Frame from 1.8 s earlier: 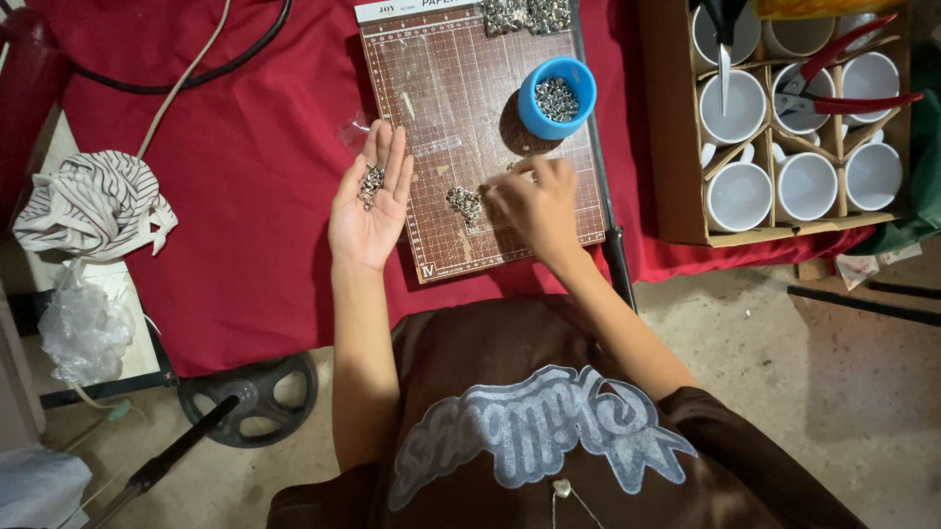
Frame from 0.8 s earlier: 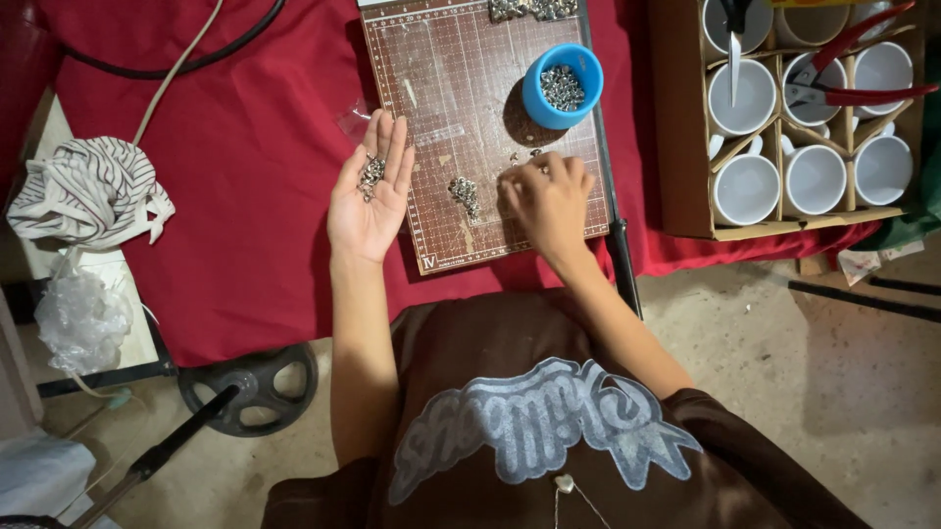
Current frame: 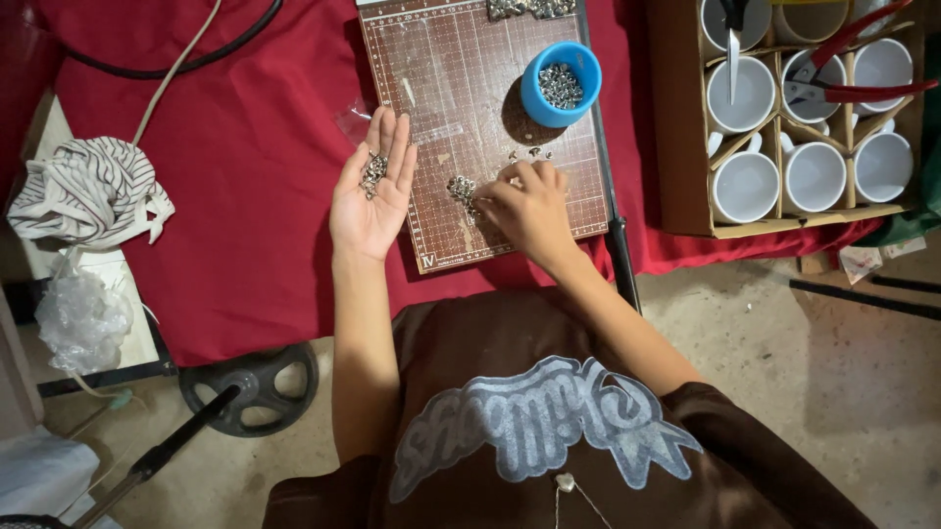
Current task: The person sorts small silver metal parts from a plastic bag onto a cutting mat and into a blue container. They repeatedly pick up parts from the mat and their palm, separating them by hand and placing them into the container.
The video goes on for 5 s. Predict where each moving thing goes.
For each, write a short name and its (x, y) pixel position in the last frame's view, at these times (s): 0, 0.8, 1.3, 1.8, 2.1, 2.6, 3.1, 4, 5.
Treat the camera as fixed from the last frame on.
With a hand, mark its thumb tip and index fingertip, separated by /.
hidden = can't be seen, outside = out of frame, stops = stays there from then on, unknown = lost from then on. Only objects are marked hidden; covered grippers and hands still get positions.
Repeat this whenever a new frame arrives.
right hand: (485, 202)/(485, 194) (491, 190)/(495, 178) (477, 190)/(479, 180) (476, 185)/(478, 174) (476, 185)/(476, 176) (464, 184)/(467, 171) (485, 171)/(490, 160) (453, 184)/(459, 173) (494, 183)/(499, 175)

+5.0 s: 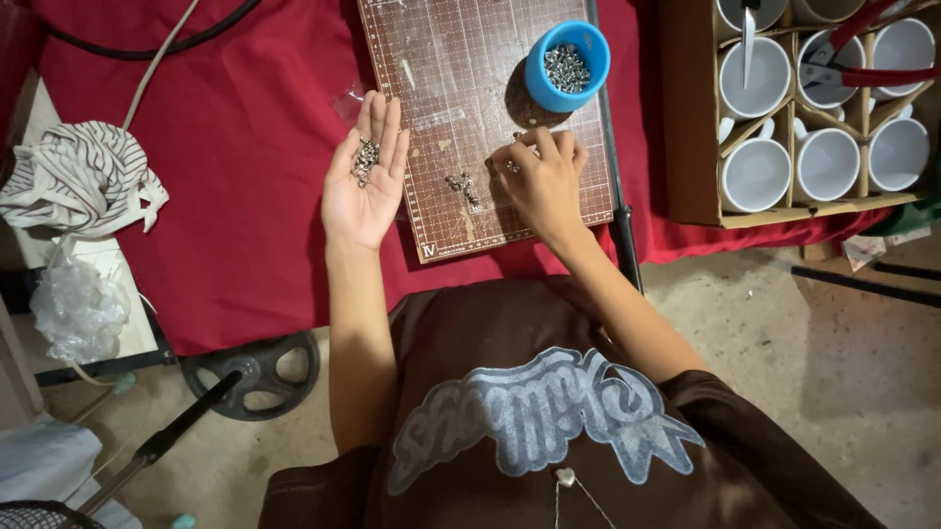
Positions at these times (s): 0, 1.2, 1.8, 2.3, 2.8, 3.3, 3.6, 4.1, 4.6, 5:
pile of small silver metal parts: (463, 188) (463, 188) (450, 184) (513, 141) stops
right hand: (495, 172)/(500, 164) (478, 177)/(485, 169) (466, 184)/(481, 175) (481, 175)/(497, 164) (492, 183)/(504, 168) (463, 191)/(466, 180) (466, 191)/(474, 183) (465, 181)/(469, 171) (471, 177)/(485, 168) (454, 184)/(466, 170)

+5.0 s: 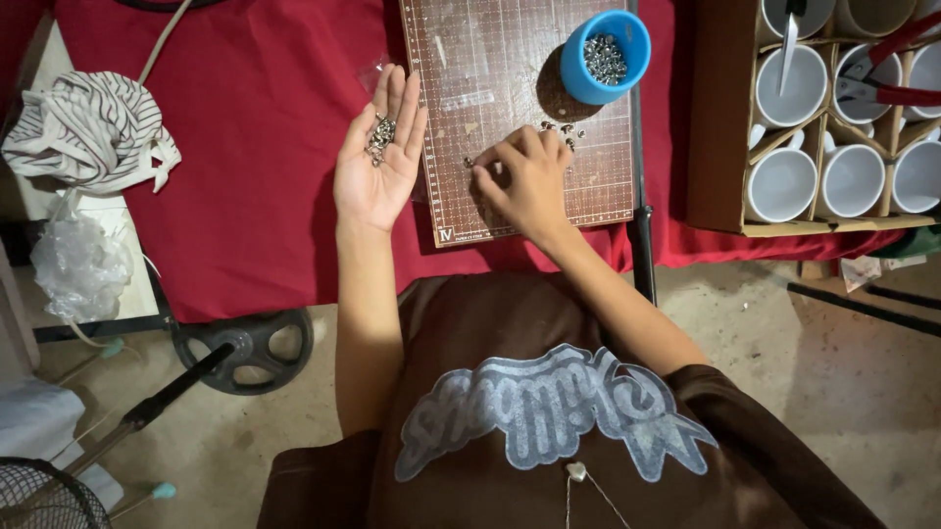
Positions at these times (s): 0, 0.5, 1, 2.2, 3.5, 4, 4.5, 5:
handful of small silver metal parts: (381, 138) (385, 138) (400, 134) (435, 133) (440, 139) (427, 136) (447, 140) (434, 139)
pile of small silver metal parts: (562, 132) (562, 132) (546, 150) (510, 201) stops
left hand: (369, 106)/(387, 68) (374, 108)/(392, 70) (395, 101)/(413, 66) (427, 104)/(455, 69) (430, 108)/(467, 71) (420, 108)/(449, 67) (442, 110)/(481, 74) (429, 108)/(461, 72)
right hand: (478, 175)/(491, 161) (470, 168)/(473, 153) (509, 170)/(537, 112) (491, 150)/(501, 131) (461, 153)/(470, 128) (507, 168)/(514, 159) (462, 157)/(474, 133) (495, 160)/(506, 152)

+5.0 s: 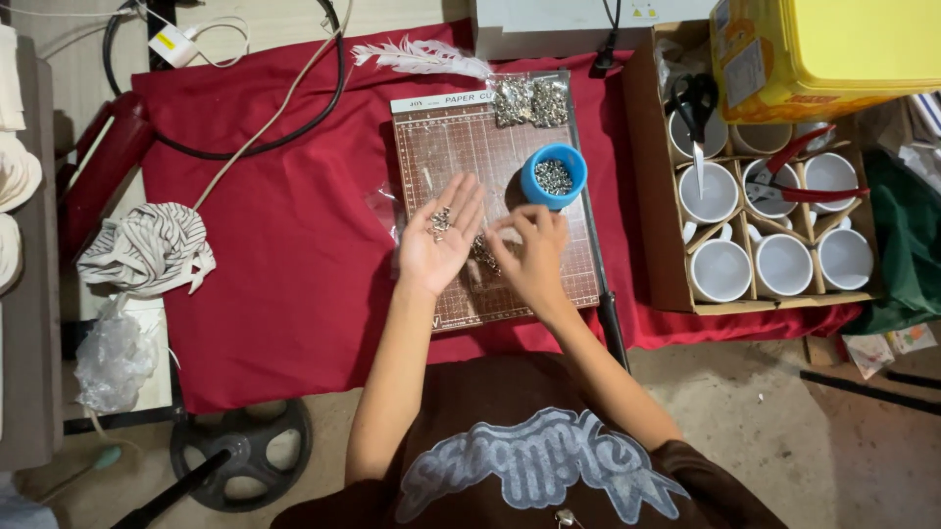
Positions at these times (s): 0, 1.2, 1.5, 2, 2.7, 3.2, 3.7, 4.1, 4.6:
handful of small silver metal parts: (440, 222) (453, 218) (449, 219) (447, 215) (442, 217) (452, 222) (451, 218) (459, 213) (439, 213)
left hand: (435, 198)/(460, 173) (442, 197)/(478, 174) (439, 198)/(470, 172) (410, 198)/(467, 174) (424, 200)/(460, 173) (439, 197)/(485, 177) (429, 199)/(473, 179) (437, 196)/(480, 177) (422, 198)/(458, 175)
right hand: (488, 235)/(497, 229) (455, 248)/(467, 236) (470, 246)/(478, 237) (467, 239)/(477, 229) (492, 247)/(502, 243) (453, 237)/(455, 224) (493, 258)/(497, 243) (458, 231)/(469, 220) (496, 256)/(502, 245)

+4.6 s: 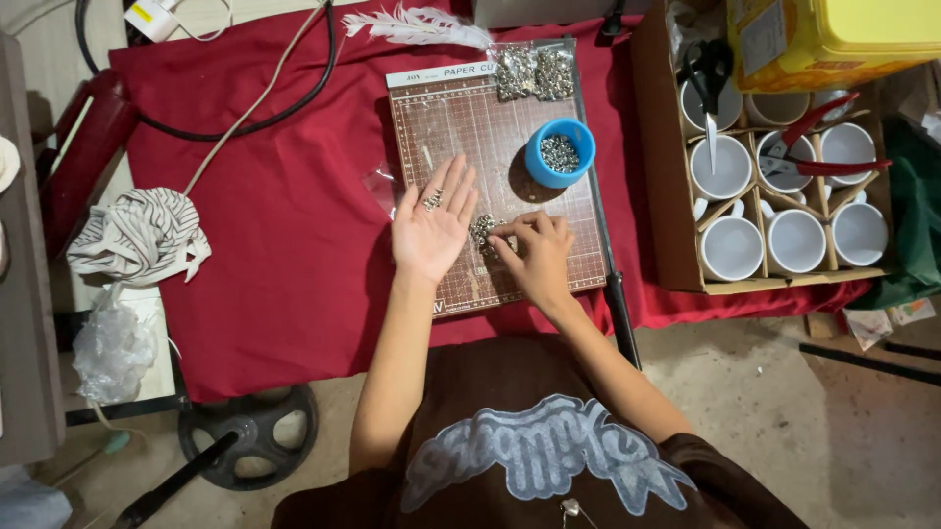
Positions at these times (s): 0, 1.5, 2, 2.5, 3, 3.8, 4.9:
handful of small silver metal parts: (432, 198) (453, 204) (452, 206) (452, 210) (437, 206) (445, 209) (430, 190)
left hand: (414, 183)/(451, 158) (432, 183)/(476, 160) (440, 184)/(477, 161) (443, 186)/(479, 166) (426, 187)/(460, 160) (440, 187)/(474, 165) (408, 169)/(454, 140)
right hand: (492, 242)/(497, 231) (471, 214)/(473, 196) (462, 213)/(471, 199) (463, 211)/(464, 198) (494, 237)/(500, 232) (463, 209)/(476, 198) (484, 228)/(494, 214)

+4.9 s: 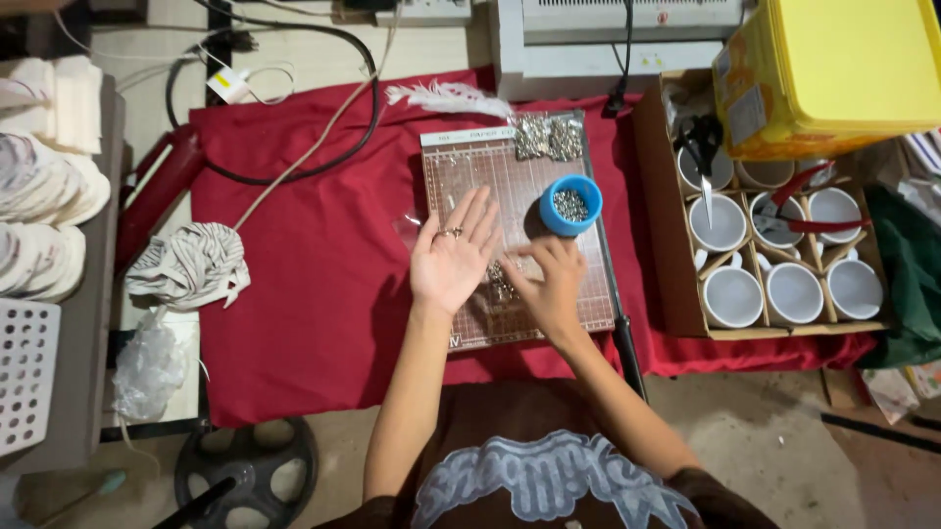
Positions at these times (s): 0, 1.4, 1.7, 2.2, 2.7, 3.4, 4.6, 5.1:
handful of small silver metal parts: (453, 232) (460, 238) (471, 244) (462, 251) (452, 258) (455, 269) hidden hidden
left hand: (434, 213)/(475, 189) (451, 221)/(481, 199) (471, 232)/(497, 208) (478, 256)/(509, 219) (440, 226)/(483, 214) (437, 229)/(484, 216) (447, 243)/(461, 227) (466, 259)/(474, 237)
right hand: (500, 267)/(509, 255) (521, 277)/(525, 268) (503, 258)/(509, 246) (489, 253)/(495, 242) (507, 282)/(510, 273) (510, 273)/(515, 264) (472, 278)/(472, 248) (585, 224)/(585, 208)

